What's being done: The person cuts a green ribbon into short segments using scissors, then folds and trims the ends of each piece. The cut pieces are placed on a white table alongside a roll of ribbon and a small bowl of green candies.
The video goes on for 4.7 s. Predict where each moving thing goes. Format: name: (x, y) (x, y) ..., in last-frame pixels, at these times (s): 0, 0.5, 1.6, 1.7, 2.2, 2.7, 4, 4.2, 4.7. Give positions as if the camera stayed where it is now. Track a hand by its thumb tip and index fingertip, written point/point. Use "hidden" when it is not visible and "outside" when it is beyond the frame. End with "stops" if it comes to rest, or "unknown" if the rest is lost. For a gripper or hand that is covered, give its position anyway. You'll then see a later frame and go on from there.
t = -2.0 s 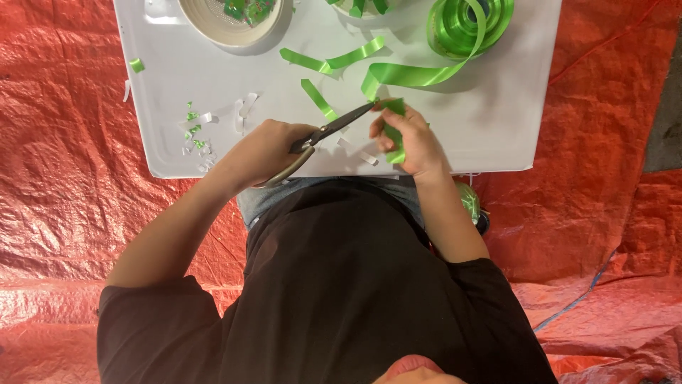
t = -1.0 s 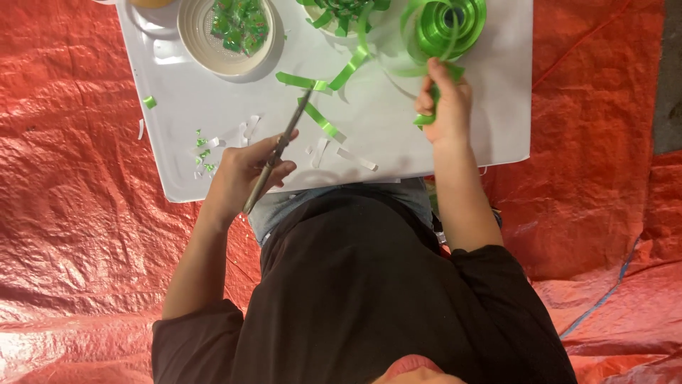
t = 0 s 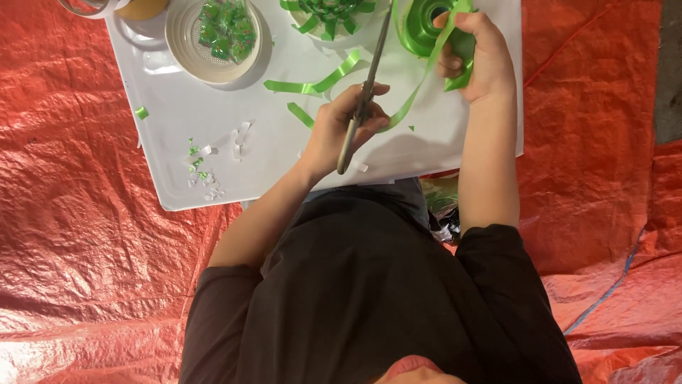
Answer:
large metal scissors: (365, 94) (399, 83) (363, 93) (364, 91) (298, 93) (341, 95) (354, 84) (357, 80) (362, 84)
long green ribbon strip: (426, 73) (383, 44) (365, 52) (365, 50) (351, 40) (388, 72) (393, 126) (397, 129) (396, 134)
short green ribbon piece: (462, 59) (398, 114) (393, 103) (394, 104) (394, 99) (383, 120) (385, 115) (385, 119) (385, 124)
left hand: (386, 122)/(385, 94) (388, 82)/(396, 69) (378, 115)/(373, 89) (376, 117)/(373, 91) (325, 106)/(315, 81) (353, 109)/(342, 84) (360, 99)/(350, 73) (341, 99)/(350, 83) (337, 115)/(357, 83)
right hand: (458, 19)/(442, 26) (398, 77)/(393, 85) (404, 72)/(384, 73) (405, 71)/(384, 73) (401, 64)/(382, 69) (372, 89)/(364, 95) (362, 90)/(372, 124) (357, 95)/(370, 134) (359, 111)/(364, 137)

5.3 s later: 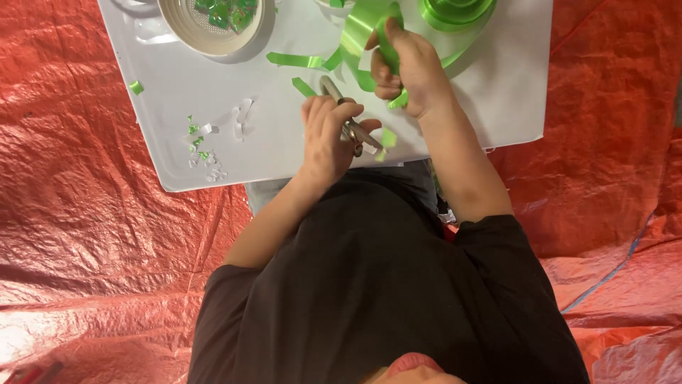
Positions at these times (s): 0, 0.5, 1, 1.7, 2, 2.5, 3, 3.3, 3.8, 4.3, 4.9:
large metal scissors: (350, 123) (369, 124) (348, 113) (309, 124) (302, 107) (310, 96) (323, 95) (336, 90) (348, 94) (335, 108) (96, 123)
long green ribbon strip: (360, 32) (354, 43) (360, 51) (334, 36) (322, 30) (323, 50) (333, 57) (351, 52) (357, 44) (387, 33) (394, 35)
short green ribbon piece: (391, 62) (384, 75) (380, 84) (377, 49) (373, 48) (370, 67) (383, 73) (401, 73) (417, 79) (436, 69) (473, 9)
left hand: (377, 119)/(357, 109) (363, 117)/(375, 105) (374, 119)/(352, 114) (304, 153)/(315, 119) (303, 132)/(305, 109) (300, 121)/(313, 88) (308, 119)/(325, 97) (321, 113)/(338, 94) (336, 112)/(348, 99) (325, 129)/(339, 110) (125, 139)/(103, 138)
right hand: (387, 18)/(371, 48) (379, 29)/(361, 59) (374, 44)/(365, 65) (357, 21)/(350, 49) (354, 22)/(344, 45) (353, 45)/(341, 62) (365, 54)/(352, 79) (387, 51)/(372, 71) (403, 57)/(384, 70) (422, 49)/(412, 67) (440, 13)/outside

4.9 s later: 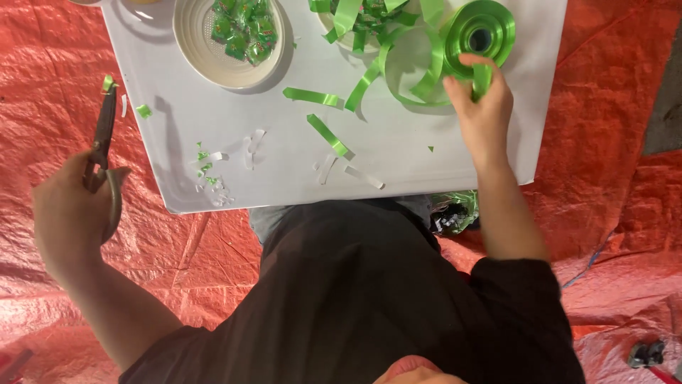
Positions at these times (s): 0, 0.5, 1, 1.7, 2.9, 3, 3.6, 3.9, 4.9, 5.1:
large metal scissors: (100, 155) (97, 159) (95, 161) (100, 160) (314, 148) (308, 154) (162, 154) (178, 140) (149, 171) (180, 206)
long green ribbon strip: (405, 91) (419, 69) (550, 4) hidden hidden hidden hidden hidden hidden hidden
short green ribbon piece: (481, 81) (475, 19) (475, 59) (475, 112) (341, 160) (335, 164) (226, 168) (228, 168) (216, 164) (219, 154)
left hand: (130, 171)/(107, 168) (131, 169)/(102, 176) (130, 173)/(101, 182) (132, 172)/(103, 164) (309, 153)/(311, 136) (301, 157)/(305, 141) (188, 158)/(175, 146) (195, 151)/(187, 139) (173, 171)/(163, 158) (197, 205)/(187, 192)
right hand: (450, 80)/(458, 62) (480, 13)/(487, 37) outside (457, 89)/(446, 102) (329, 148)/(316, 153) (322, 151)/(313, 156) (242, 179)/(232, 191) (247, 147)/(233, 154) (210, 161)/(212, 173) (216, 148)/(210, 162)

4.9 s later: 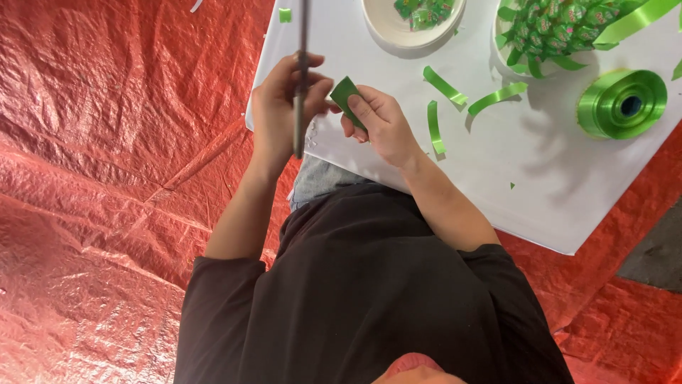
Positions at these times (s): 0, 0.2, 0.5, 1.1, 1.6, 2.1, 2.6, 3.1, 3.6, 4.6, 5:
large metal scissors: (302, 75) (296, 124) (301, 154) (309, 149) (310, 147) (311, 149) (310, 153) (314, 155) (285, 154) (267, 145) (256, 127)
short green ribbon piece: (350, 102) (355, 95) (352, 93) (325, 113) (325, 117) (325, 118) (325, 121) (327, 122) (350, 109) (370, 99) (368, 100)
left hand: (324, 86)/(322, 69) (314, 131)/(309, 115) (308, 186)/(298, 142) (314, 179)/(305, 132) (317, 174)/(306, 134) (319, 177)/(308, 137) (317, 176)/(312, 139) (320, 182)/(321, 153) (295, 190)/(301, 152) (265, 175)/(276, 159) (280, 154)/(278, 128)
right hand: (351, 96)/(335, 108) (359, 87)/(339, 97) (353, 84)/(337, 95) (328, 107)/(318, 125) (327, 110)/(318, 129) (327, 111)/(318, 131) (327, 114)/(319, 133) (328, 114)/(320, 132) (346, 98)/(338, 115) (370, 92)/(361, 99) (367, 92)/(358, 100)

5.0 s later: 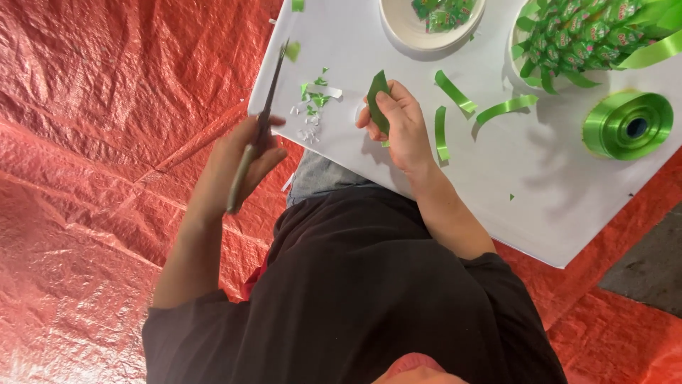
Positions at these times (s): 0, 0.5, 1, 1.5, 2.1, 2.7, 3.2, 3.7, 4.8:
large metal scissors: (262, 124) (312, 118) (307, 88) (321, 75) (323, 74) stops
short green ribbon piece: (378, 103) (400, 90) (409, 87) (411, 89) (413, 89) (419, 92) (394, 110) (390, 103) (401, 107)
left hand: (284, 152)/(284, 125) (331, 139)/(329, 113) (322, 111)/(293, 83) (327, 105)/(304, 71) (333, 100)/(307, 69) (335, 105)/(309, 67) (383, 93)/(381, 99) (381, 82)/(381, 87) (395, 93)/(397, 94)
right hand: (378, 95)/(368, 103) (409, 70)/(393, 73) (417, 72)/(409, 78) (417, 73)/(412, 77) (427, 70)/(404, 59) (426, 75)/(422, 79) (395, 93)/(401, 100) (390, 101)/(396, 94) (403, 97)/(409, 94)

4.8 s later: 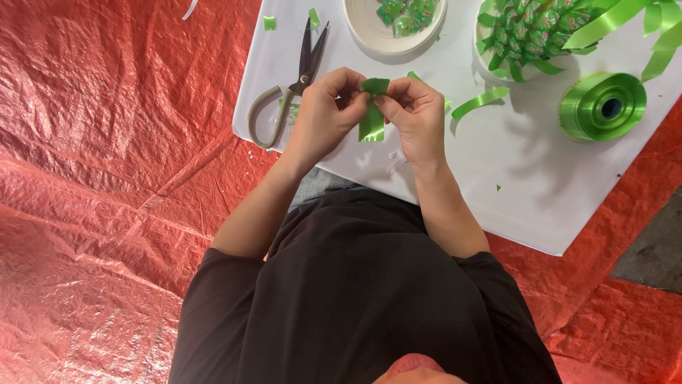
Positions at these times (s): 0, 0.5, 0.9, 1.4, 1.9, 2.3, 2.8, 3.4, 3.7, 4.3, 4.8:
short green ribbon piece: (373, 108) (373, 106) (372, 103) (369, 103) (363, 110) (339, 93) (361, 102) (364, 110) (375, 113) (375, 120) (378, 143)
short green ribbon piece: hidden hidden hidden hidden hidden (388, 127) (388, 114) (395, 102) stops
left hand: (365, 95)/(367, 95) (360, 104)/(365, 100) (362, 101)/(364, 97) (358, 105)/(361, 101) (353, 111)/(358, 108) (336, 84)/(334, 90) (359, 91)/(358, 96) (361, 97)/(364, 97) (373, 100)/(371, 103) (368, 98)/(367, 101) (368, 124)/(374, 122)
right hand: (375, 98)/(381, 95) (376, 97)/(382, 95) (374, 94)/(379, 97) (368, 98)/(372, 101) (367, 112)/(369, 114) (388, 122)/(390, 121) (389, 113)/(396, 103) (414, 81)/(394, 81) (371, 109)/(360, 115) (371, 119)/(350, 127) (377, 129)/(367, 145)

